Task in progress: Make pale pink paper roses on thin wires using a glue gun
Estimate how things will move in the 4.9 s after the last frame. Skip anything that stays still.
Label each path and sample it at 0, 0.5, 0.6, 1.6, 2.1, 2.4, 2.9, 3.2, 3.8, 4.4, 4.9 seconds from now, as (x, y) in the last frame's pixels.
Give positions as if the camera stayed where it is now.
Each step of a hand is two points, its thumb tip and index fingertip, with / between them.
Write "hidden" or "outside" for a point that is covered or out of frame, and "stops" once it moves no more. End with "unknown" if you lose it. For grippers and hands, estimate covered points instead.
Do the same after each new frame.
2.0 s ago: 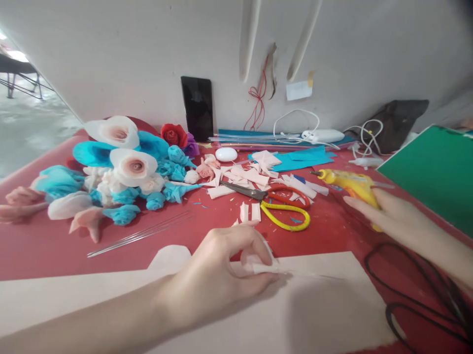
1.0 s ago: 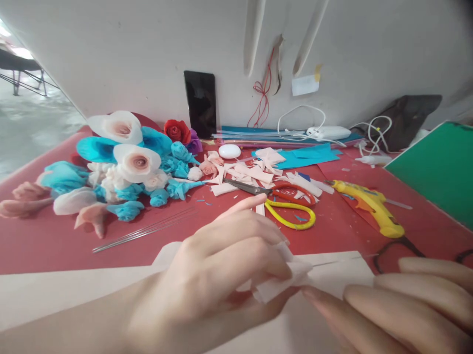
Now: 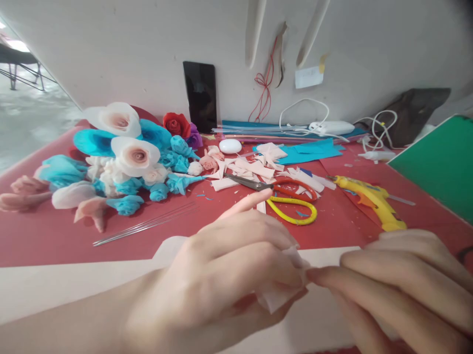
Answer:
pale pink paper rose on a thin wire: (285, 280) (284, 277) (286, 273) (277, 239) (277, 216) (277, 216) (269, 228) (274, 247) (276, 245) (277, 265) (277, 271)
left hand: (288, 285)/(295, 310) (294, 281)/(299, 293) (294, 283)/(297, 288) (300, 259)/(291, 231) (295, 242)/(303, 228) (296, 243)/(301, 230) (303, 256)/(290, 243) (310, 271)/(282, 248) (300, 265)/(284, 230) (315, 293)/(302, 250) (308, 289)/(300, 276)
right hand: (339, 288)/(307, 273) (339, 271)/(316, 279) (339, 272)/(316, 276) (341, 275)/(304, 263) unknown

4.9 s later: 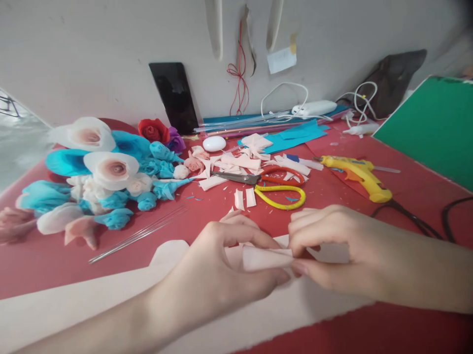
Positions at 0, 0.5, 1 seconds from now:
pale pink paper rose on a thin wire: (265, 259) (263, 245) (260, 242)
left hand: (292, 270)/(286, 259) (276, 240)/(276, 235) (277, 242)/(277, 244)
right hand: (295, 264)/(312, 280) (284, 263)/(294, 261) (279, 245)/(288, 258)

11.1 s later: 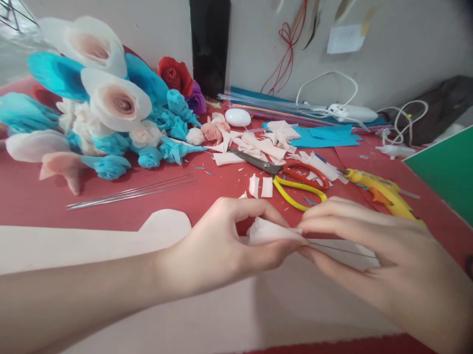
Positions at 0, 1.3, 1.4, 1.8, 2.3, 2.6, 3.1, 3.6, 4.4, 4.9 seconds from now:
left hand: (304, 241)/(293, 241) (301, 241)/(292, 241) (301, 241)/(291, 240) (298, 243)/(289, 238) (299, 239)/(292, 234) (301, 240)/(291, 236) (296, 243)/(292, 237) (293, 241)/(294, 237) (296, 234)/(293, 237) (297, 234)/(291, 239)
right hand: (309, 237)/(303, 244) (315, 235)/(295, 237) (319, 233)/(297, 235) (313, 234)/(294, 233) (318, 237)/(302, 233) (314, 240)/(295, 236) (313, 237)/(293, 233) (313, 249)/(304, 231) (328, 259)/(310, 228) (323, 230)/(316, 196)

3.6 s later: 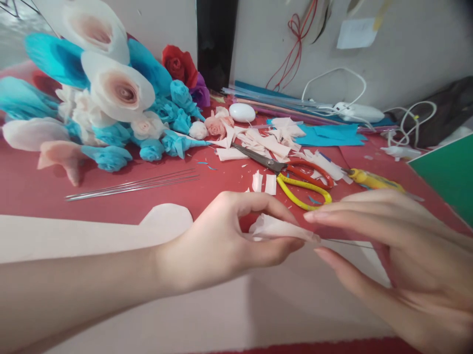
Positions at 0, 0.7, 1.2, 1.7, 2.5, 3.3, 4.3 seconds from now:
pale pink paper rose on a thin wire: (279, 229) (276, 223) (277, 224) (278, 227) (287, 250) (286, 246) (288, 244)
left hand: (299, 239)/(299, 235) (303, 232)/(298, 235) (304, 232)/(296, 237) (302, 238)/(293, 237) (297, 264)/(299, 256) (295, 259)/(299, 254) (302, 264)/(309, 253)
right hand: (321, 247)/(313, 228) (335, 259)/(319, 226) (331, 228)/(326, 193) (331, 228)/(355, 229) (329, 205)/(339, 185) (339, 187)/(341, 192) (327, 194)/(322, 210)

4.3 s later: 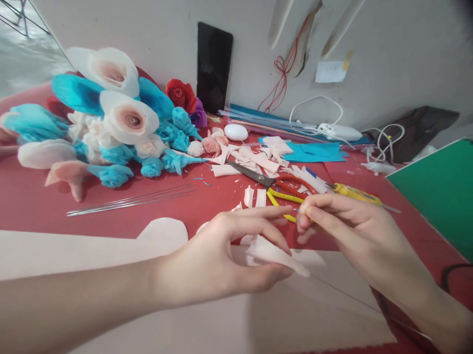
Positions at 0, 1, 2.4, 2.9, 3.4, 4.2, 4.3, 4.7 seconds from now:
pale pink paper rose on a thin wire: (273, 255) (278, 271) (271, 252) (231, 178) (242, 131) (246, 126) (249, 124) (243, 124)
left hand: (285, 273)/(290, 263) (292, 290)/(297, 285) (286, 273)/(293, 268) (240, 195)/(245, 189) (262, 197)/(268, 184) (278, 163)/(270, 214) (288, 168)/(281, 209) (290, 164)/(281, 206)
right hand: (305, 210)/(303, 224) (299, 212)/(297, 212) (311, 198)/(310, 192) (266, 201)/(252, 221) (263, 187)/(243, 204) (266, 195)/(240, 218) (269, 194)/(239, 217) (267, 196)/(237, 212)

